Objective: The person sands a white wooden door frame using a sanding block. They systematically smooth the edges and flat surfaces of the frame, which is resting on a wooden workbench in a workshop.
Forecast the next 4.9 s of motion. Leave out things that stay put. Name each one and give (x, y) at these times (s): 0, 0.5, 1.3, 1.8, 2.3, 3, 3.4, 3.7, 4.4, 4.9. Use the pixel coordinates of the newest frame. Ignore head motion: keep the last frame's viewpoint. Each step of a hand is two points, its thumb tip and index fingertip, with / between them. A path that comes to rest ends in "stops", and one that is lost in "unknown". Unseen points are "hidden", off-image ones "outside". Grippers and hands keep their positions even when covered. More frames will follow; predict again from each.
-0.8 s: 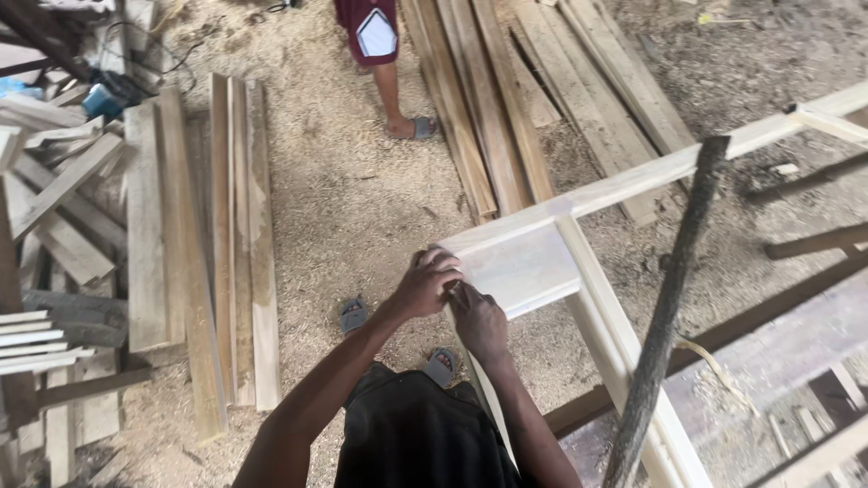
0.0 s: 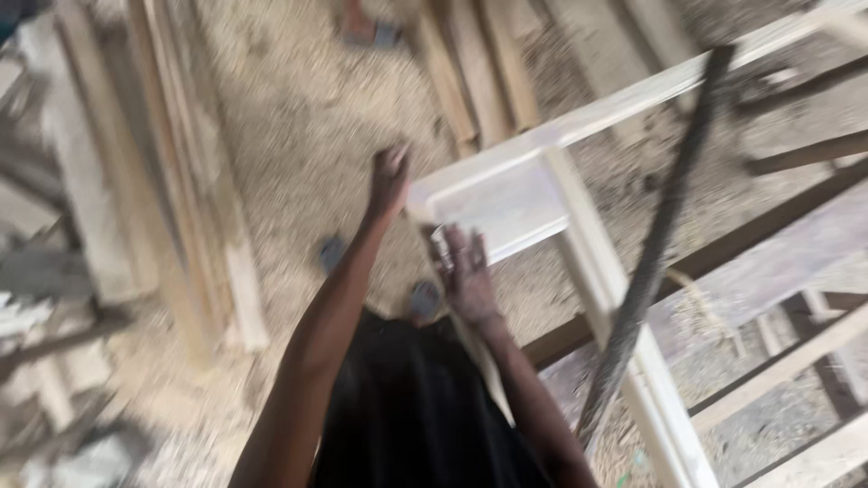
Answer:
small sanding block: (442, 245) (441, 240) (435, 224) (426, 202) (426, 223) (429, 200) (431, 196) (439, 227) (431, 199) (434, 212)
left hand: (412, 156)/(406, 147) (428, 151)/(423, 167) (420, 150)/(419, 167) (420, 153)/(422, 167) (420, 153)/(422, 164) stops
right hand: (439, 258)/(450, 224) (437, 256)/(447, 220) (428, 261)/(449, 220) (421, 231)/(421, 199) (441, 253)/(424, 212) (428, 240)/(425, 198) (428, 245)/(422, 196) (442, 251)/(424, 218) (424, 242)/(422, 202) (428, 250)/(429, 210)

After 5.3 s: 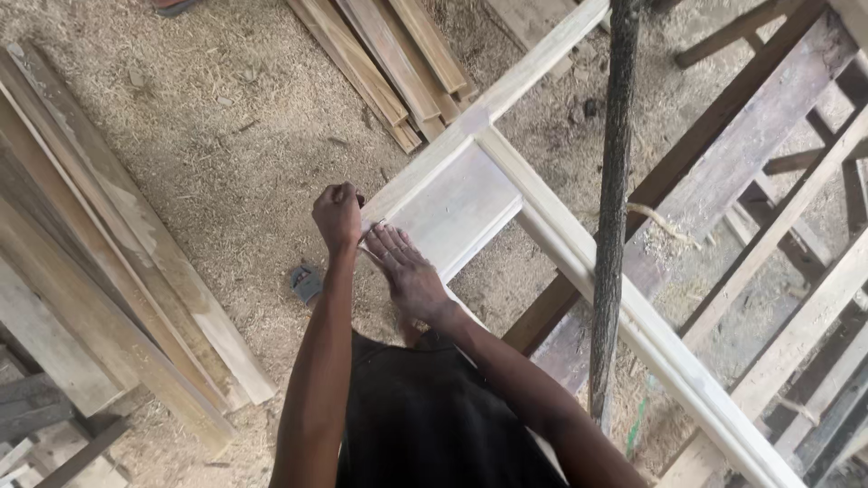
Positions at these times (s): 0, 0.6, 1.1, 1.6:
small sanding block: (377, 236) (411, 280) stops
right hand: (394, 279)/(370, 240) (414, 313)/(399, 274) (421, 308)/(405, 275) (418, 305)/(398, 273)

